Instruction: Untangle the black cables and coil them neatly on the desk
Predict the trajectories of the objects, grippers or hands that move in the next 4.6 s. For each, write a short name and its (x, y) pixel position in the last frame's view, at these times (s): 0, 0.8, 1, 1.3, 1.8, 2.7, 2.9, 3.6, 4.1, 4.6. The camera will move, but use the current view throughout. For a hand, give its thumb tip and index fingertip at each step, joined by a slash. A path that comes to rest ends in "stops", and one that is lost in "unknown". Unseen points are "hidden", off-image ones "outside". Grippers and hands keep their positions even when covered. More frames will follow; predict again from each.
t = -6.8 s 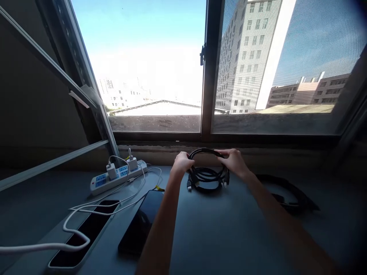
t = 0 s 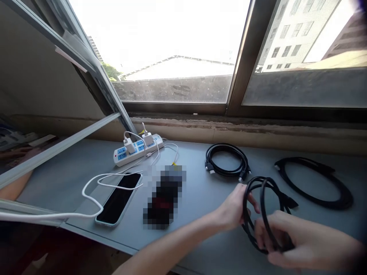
black cable with wide connector: (266, 214) outside (328, 150) outside outside (339, 144) (354, 130) (329, 126) outside (317, 116)
left hand: (247, 185)/(255, 198) (362, 120)/(310, 163) (278, 102)/(254, 142) (206, 92)/(213, 127) (352, 88)/(327, 135) unknown
right hand: (275, 261)/(265, 250) outside/(366, 149) outside unknown

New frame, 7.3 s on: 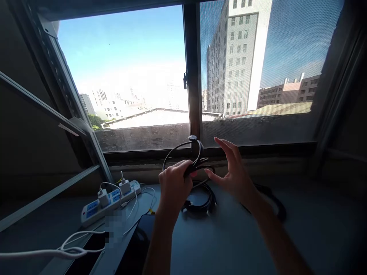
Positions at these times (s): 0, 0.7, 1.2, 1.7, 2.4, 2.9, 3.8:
black cable with wide connector: (188, 160) (210, 162) (203, 156) (202, 166) (205, 175) (201, 172) (200, 176)
left hand: (185, 176)/(195, 178) (189, 154)/(182, 180) (185, 151)/(178, 176) (191, 157)/(184, 175) (194, 159)/(192, 171) (191, 161)/(182, 171) (190, 162)/(186, 165)
right hand: (209, 169)/(215, 139) (227, 159)/(227, 171) (217, 156)/(211, 163) (208, 175)/(219, 192) (213, 162)/(213, 166) (215, 167)/(209, 150) (214, 169)/(210, 158)

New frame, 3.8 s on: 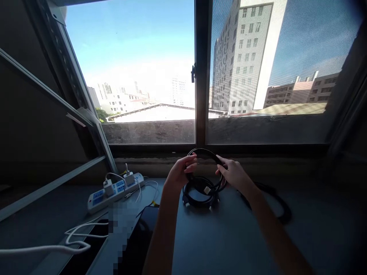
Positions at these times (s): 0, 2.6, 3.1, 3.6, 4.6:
black cable with wide connector: (205, 171) (202, 191) stops
left hand: (196, 156)/(192, 159) (195, 188)/(190, 185) (196, 187)/(191, 185) (195, 188)/(190, 186) (223, 170)/(221, 169)

